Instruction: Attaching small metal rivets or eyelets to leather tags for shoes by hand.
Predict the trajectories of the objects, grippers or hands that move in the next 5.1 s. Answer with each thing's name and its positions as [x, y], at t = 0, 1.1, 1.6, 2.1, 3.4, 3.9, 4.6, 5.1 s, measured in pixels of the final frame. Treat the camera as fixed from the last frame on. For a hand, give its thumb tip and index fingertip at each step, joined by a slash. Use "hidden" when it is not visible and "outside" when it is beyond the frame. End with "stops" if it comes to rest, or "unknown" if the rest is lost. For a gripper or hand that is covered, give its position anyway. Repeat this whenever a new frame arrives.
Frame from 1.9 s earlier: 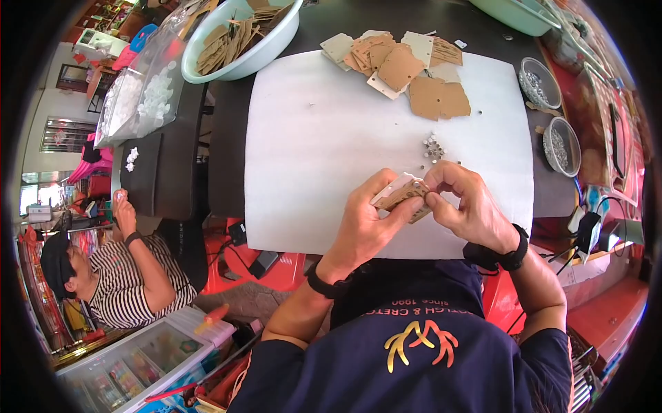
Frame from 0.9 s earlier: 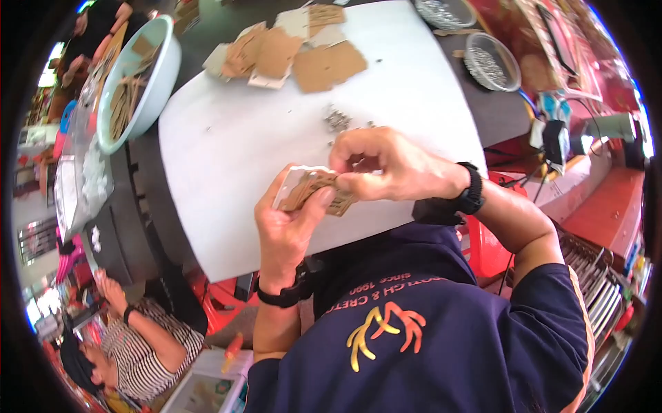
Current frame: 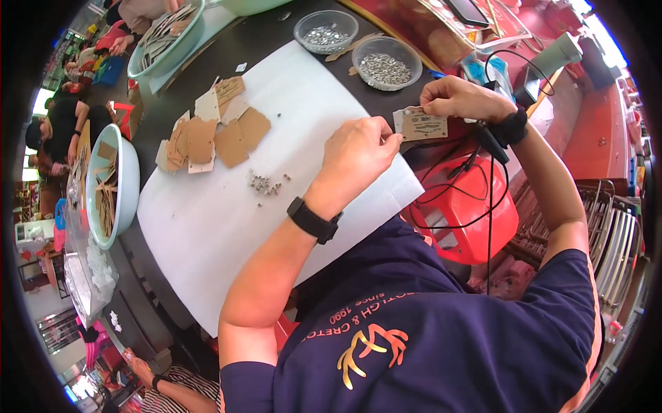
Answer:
printed brown leather tag with rivets: [421, 124] [421, 126] [420, 126] [423, 126] [198, 269] stops
left hand: [394, 140]/[384, 142] [409, 156]/[409, 130] [411, 159]/[410, 131] [410, 153]/[410, 126] [201, 274]/[204, 256] [200, 279]/[202, 263] [202, 280]/[203, 263] [202, 273]/[204, 259]
right hand: [427, 111]/[428, 115] [415, 110]/[428, 113] [416, 113]/[427, 117] [430, 120]/[443, 136] [228, 248]/[232, 247] [180, 208]/[182, 203] [182, 205]/[187, 197] [187, 216]/[191, 211]

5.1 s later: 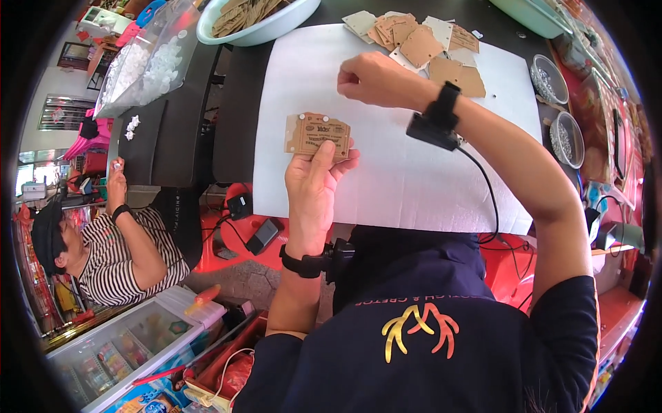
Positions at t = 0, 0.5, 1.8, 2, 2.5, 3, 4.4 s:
printed brown leather tag with rivets: [319, 135] [354, 123] [371, 125] [373, 124] [372, 122] [389, 127] [367, 148]
left hand: [327, 143]/[336, 134] [366, 133]/[373, 121] [385, 139]/[387, 123] [388, 138]/[386, 117] [388, 135]/[381, 112] [405, 139]/[398, 115] [388, 163]/[379, 138]
right hand: [347, 85]/[350, 85] [395, 130]/[386, 139] [419, 137]/[406, 145] [417, 135]/[405, 143] [419, 133]/[407, 142] [432, 134]/[422, 140] [488, 148]/[489, 146]

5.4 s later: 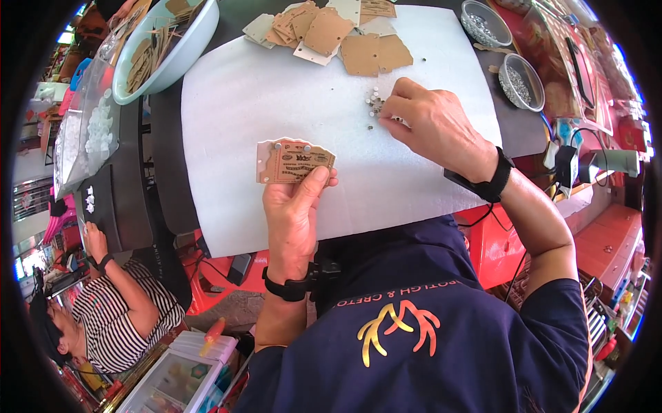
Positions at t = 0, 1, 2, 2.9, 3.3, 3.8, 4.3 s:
printed brown leather tag with rivets: [295, 162] [314, 140] [324, 159] [321, 158] [322, 157] [417, 143] [519, 132]
left hand: [320, 170]/[304, 145] [341, 148]/[330, 124] [358, 159]/[347, 136] [357, 155]/[346, 135] [347, 164]/[337, 137] [409, 154]/[402, 123] [492, 173]/[495, 157]
right hand: [390, 119]/[395, 115] [367, 154]/[375, 147] [374, 159]/[370, 136] [373, 155]/[374, 137] [368, 169]/[374, 153] [455, 156]/[448, 157] [536, 132]/[532, 142]

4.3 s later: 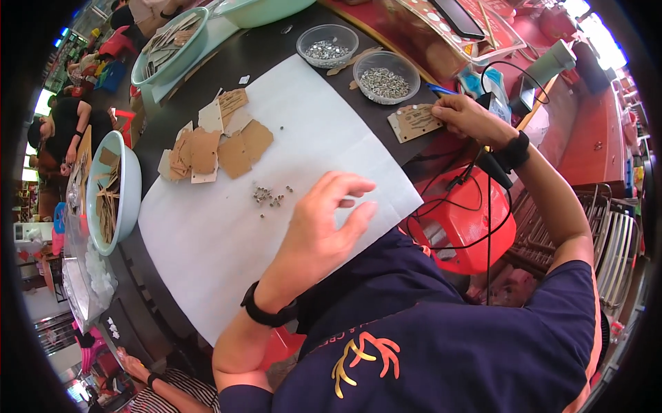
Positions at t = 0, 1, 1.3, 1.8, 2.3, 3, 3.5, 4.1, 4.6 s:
printed brown leather tag with rivets: [416, 122] [407, 123] [408, 123] [413, 124] [351, 14] hidden hidden hidden hidden
clear plastic bowl of rivet pins: [386, 78] [386, 78] [386, 78] [386, 78] [386, 78] [386, 78] [389, 80] [357, 97] [291, 129]
left hand: [365, 203]/[366, 183] [419, 172]/[414, 139] [419, 172]/[415, 138] [428, 167]/[425, 140] [311, 229]/[306, 197] [231, 259]/[233, 247] [272, 264]/[261, 243] [298, 224]/[276, 193] [309, 210]/[285, 182]
right hand: [431, 110]/[436, 121] [419, 116]/[429, 117] [424, 116]/[430, 118] [443, 139]/[431, 121] [382, 10]/[387, 28] [394, 54]/[402, 44] [415, 74]/[413, 75] [390, 77]/[377, 73] [325, 102]/[313, 92]

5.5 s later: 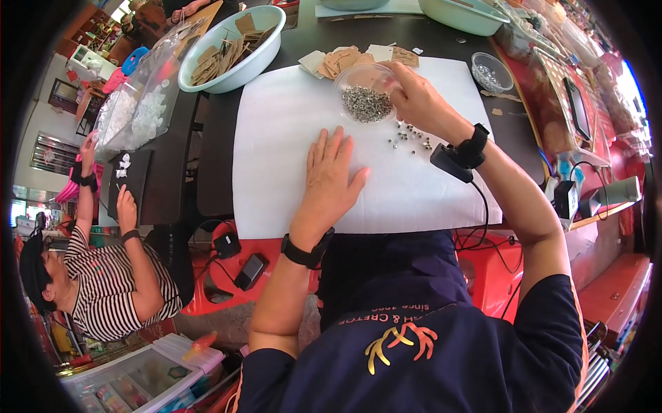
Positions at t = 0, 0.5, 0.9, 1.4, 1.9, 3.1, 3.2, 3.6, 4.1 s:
clear plastic bowl of rivet pins: [367, 94] [364, 98] [365, 97] [366, 94] [366, 91] [363, 88] [362, 88] [388, 85] [508, 114]
right hand: [396, 84]/[381, 61] [389, 88]/[377, 69] [396, 91]/[381, 66] [396, 90]/[383, 65] [396, 86]/[384, 61] [389, 87]/[384, 69] [388, 89]/[383, 72] [414, 95]/[402, 87] [526, 123]/[520, 118]

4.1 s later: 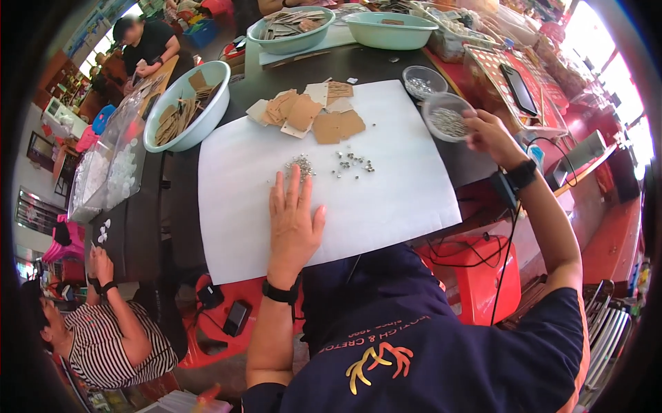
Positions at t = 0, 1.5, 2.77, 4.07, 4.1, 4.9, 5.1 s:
clear plastic bowl of rivet pins: [448, 118] [469, 124] stops
pile of brown and white leather tags: [300, 108] [305, 111] [351, 114] [342, 105] stops
plain brown leather tag with holes: [329, 128] [329, 128] [329, 128] [358, 138] [356, 142] [300, 201] [307, 201]
left hand: [320, 208]/[310, 176] [267, 102]/[247, 111] [334, 88]/[336, 90] [322, 187]/[332, 176] [323, 184]/[332, 172] [289, 198]/[299, 179] [296, 198]/[305, 180]
right hand: [467, 120]/[461, 118] [330, 105]/[340, 78] [374, 109]/[366, 91] [380, 134]/[383, 139] [380, 139]/[381, 145] [349, 165]/[353, 157] [350, 139]/[355, 127]

